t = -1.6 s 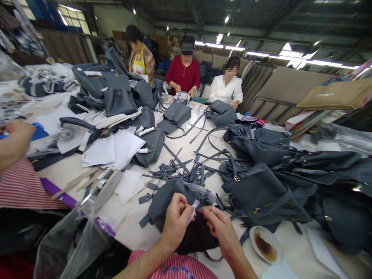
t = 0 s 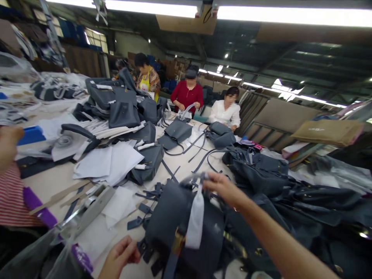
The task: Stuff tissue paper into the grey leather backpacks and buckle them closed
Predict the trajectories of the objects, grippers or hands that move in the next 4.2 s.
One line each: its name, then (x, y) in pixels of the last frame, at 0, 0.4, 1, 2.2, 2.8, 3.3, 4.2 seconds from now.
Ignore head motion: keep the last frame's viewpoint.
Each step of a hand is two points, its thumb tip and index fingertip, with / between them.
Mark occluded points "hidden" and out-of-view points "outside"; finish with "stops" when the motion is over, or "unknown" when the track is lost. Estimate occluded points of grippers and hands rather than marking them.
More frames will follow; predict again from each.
grey leather backpack: (185, 229) (211, 134) (210, 141) stops
folded white tissue wrap: (195, 221) (224, 134) hidden hidden hidden hidden hidden
grey leather backpack: (259, 217) (259, 217) (259, 217) (280, 188) (205, 272) (213, 253) (223, 256)
left hand: (139, 241)/(135, 255) (151, 248)/(149, 253) (172, 251)/(166, 260) (175, 252)/(170, 259) (158, 266)/(161, 263) (204, 275)/(194, 261) outside/(211, 273)
right hand: (203, 182)/(204, 185) (244, 144)/(245, 140) (239, 244)/(232, 240) (367, 181)/(346, 197) (217, 195)/(215, 213) unknown

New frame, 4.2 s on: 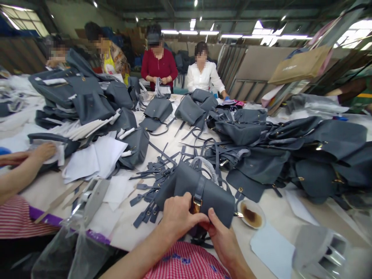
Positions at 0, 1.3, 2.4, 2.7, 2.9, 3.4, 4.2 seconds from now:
left hand: (205, 217)/(189, 211) (196, 210)/(192, 214) (192, 208)/(189, 210) (185, 206)/(188, 209) (185, 206)/(188, 208) (184, 223)/(183, 230) (180, 207)/(181, 214)
right hand: (210, 208)/(206, 199) (208, 212)/(202, 206) (201, 213)/(200, 210) (198, 213)/(201, 213) (198, 211)/(200, 211) (203, 202)/(202, 194) (193, 208)/(195, 202)

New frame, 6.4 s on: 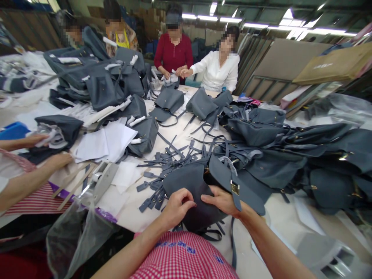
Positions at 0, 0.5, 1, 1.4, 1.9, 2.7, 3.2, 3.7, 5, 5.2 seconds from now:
grey leather backpack: (201, 194) (200, 194) (203, 193) (214, 195) (215, 198) (211, 195) (206, 195) (201, 194) (196, 196) (197, 195)
left hand: (194, 202)/(192, 206) (191, 204)/(193, 209) (188, 210)/(201, 201) (193, 206)/(203, 203) (210, 226)/(201, 222) (236, 218)/(237, 212) (239, 232)/(234, 234) (239, 231)/(231, 236) (231, 232)/(226, 241) (231, 230)/(227, 240)
right hand: (200, 197)/(198, 198) (199, 198)/(196, 197) (198, 189)/(193, 188) (225, 201)/(215, 197) (242, 230)/(239, 234) (247, 228)/(245, 216) (248, 237)/(243, 236) (255, 236)/(246, 240) (237, 238)/(231, 227) (235, 235)/(228, 230)

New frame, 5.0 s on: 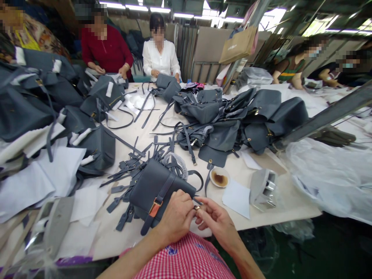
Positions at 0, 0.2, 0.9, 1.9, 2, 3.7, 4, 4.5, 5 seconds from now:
grey leather backpack: (159, 192) (160, 191) (160, 192) (159, 194) (159, 193) (128, 184) (133, 175) (154, 184) (157, 186)
grey leather tag with strap: hidden hidden hidden hidden hidden (165, 146) (176, 133) (171, 176) (167, 171)
left hand: (194, 208)/(192, 217) (193, 206)/(193, 216) (193, 204)/(191, 216) (195, 206)/(192, 216) (196, 208)/(194, 217) (160, 183)/(155, 191) (156, 160)/(150, 167) (164, 157)/(168, 166) (161, 157)/(166, 161)
right hand: (197, 211)/(194, 203) (195, 209)/(192, 207) (198, 202)/(199, 208) (204, 200)/(203, 192) (203, 195)/(200, 189) (164, 147)/(167, 148) (178, 135)/(180, 138) (174, 181)/(173, 181) (164, 173)/(165, 176)

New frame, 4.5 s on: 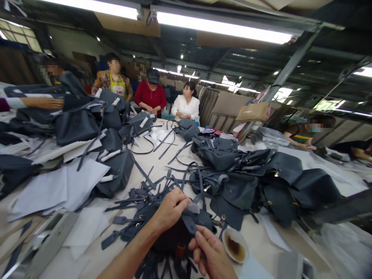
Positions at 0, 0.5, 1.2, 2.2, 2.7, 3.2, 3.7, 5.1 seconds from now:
grey leather backpack: (177, 226) (178, 229) (178, 228) (183, 221) stops
grey leather tag with strap: (189, 222) (189, 215) (189, 224) (189, 225) (190, 226) (190, 225) (191, 230) (196, 243)
left hand: (189, 200)/(191, 210) (186, 198)/(190, 203) (188, 229)/(185, 224) (189, 239)/(189, 232) (186, 230)/(185, 231) (191, 242)/(187, 232) (187, 240)/(189, 229) (191, 229)/(195, 233)
right hand: (195, 230)/(190, 229) (187, 217)/(183, 220) (192, 230)/(187, 219) (192, 241)/(188, 216) (194, 228)/(192, 222) (191, 233)/(194, 227) (191, 239)/(190, 224) (200, 258)/(205, 252)

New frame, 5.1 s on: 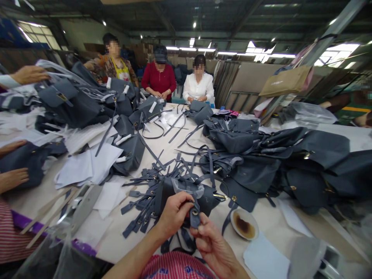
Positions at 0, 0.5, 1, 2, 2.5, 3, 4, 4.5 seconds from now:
grey leather tag with strap: (195, 217) (179, 233) (183, 231) (186, 207) (184, 215) (181, 216) (177, 235) (184, 237)
white tissue paper sheet: (266, 258) (266, 258) (266, 258) (266, 258) (271, 254) (249, 250) (182, 237) (173, 237)
left hand: (190, 204)/(194, 208) (189, 202)/(190, 200) (191, 201)/(188, 198) (195, 203)/(191, 202) (195, 203)/(190, 202) (190, 201)/(188, 204) (181, 216)/(180, 209) (174, 209)/(172, 213)
right hand: (197, 230)/(204, 226) (184, 256)/(191, 248) (181, 247)/(188, 239) (261, 241)/(264, 236) (275, 258)/(271, 254) unknown

